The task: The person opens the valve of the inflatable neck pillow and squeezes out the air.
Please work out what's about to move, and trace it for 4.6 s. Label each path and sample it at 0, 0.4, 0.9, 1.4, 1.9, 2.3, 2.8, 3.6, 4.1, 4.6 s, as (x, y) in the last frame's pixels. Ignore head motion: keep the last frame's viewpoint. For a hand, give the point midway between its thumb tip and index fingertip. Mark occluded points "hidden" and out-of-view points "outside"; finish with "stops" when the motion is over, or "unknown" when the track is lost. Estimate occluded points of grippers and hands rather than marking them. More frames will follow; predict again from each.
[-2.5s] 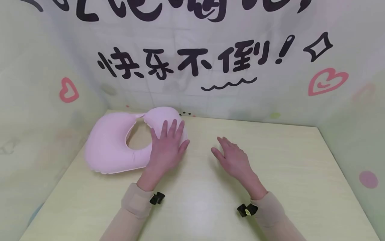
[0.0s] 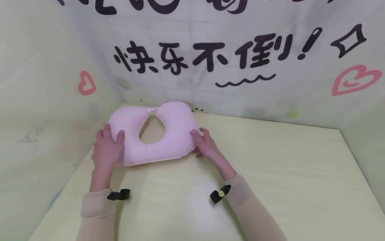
pink inflatable neck pillow: (152, 149) (153, 149) (156, 150) (164, 153) (173, 154) (179, 155) (188, 156) (198, 157) (205, 157) (210, 158)
left hand: (108, 127) (108, 127) (112, 127) (120, 130) (129, 131) (135, 131) (144, 131) (156, 132) (162, 134) (168, 134)
right hand: (191, 129) (190, 129) (193, 133) (201, 137) (209, 138) (215, 140) (224, 143) (236, 146) (245, 148) (251, 148)

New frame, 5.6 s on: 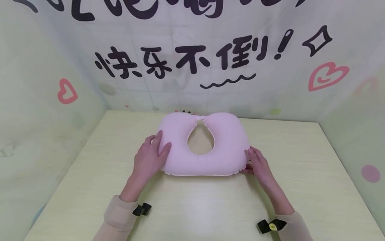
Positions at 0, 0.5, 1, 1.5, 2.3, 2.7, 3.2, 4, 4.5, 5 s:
right hand: (242, 148) (245, 149) (249, 149) (251, 148) (245, 152) (245, 153) stops

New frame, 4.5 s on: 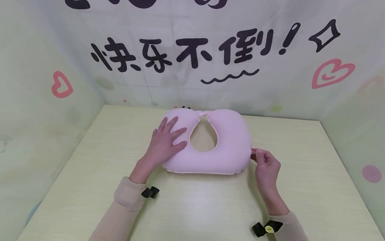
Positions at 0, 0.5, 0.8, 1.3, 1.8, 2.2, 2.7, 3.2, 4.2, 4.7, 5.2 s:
right hand: (249, 150) (249, 150) (253, 148) (253, 143) (247, 129) (228, 116) (214, 114) (213, 120) (213, 119) (217, 119) (215, 123)

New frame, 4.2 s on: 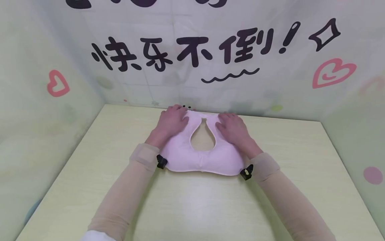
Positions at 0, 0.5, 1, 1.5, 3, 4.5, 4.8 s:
left hand: (182, 113) (180, 115) (181, 118) (181, 119) (180, 126) (179, 129) (178, 132)
right hand: (213, 119) (217, 119) (216, 123) (216, 124) (216, 130) (217, 132) (219, 134)

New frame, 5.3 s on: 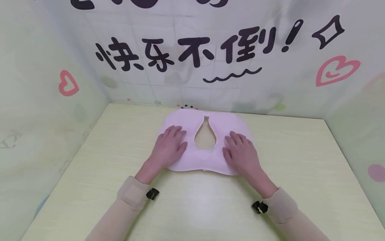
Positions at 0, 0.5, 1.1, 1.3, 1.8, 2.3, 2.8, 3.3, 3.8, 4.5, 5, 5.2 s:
left hand: (180, 137) (180, 139) (181, 139) (180, 138) (178, 142) (178, 148) (179, 149) (179, 146) (184, 119) stops
right hand: (221, 142) (219, 144) (219, 145) (220, 145) (219, 150) (219, 157) (219, 157) (218, 151) (216, 125) (213, 125) stops

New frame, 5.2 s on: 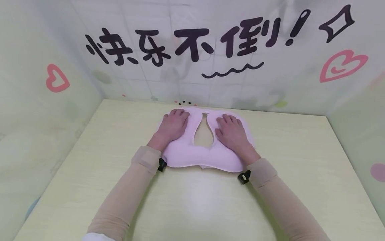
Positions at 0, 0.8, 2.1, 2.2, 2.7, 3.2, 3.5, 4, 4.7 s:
left hand: (183, 116) (178, 117) (184, 126) (184, 126) (181, 125) (181, 134) unknown
right hand: (212, 124) (214, 122) (213, 131) (213, 131) (215, 129) (214, 137) (214, 138) (214, 138) (215, 143)

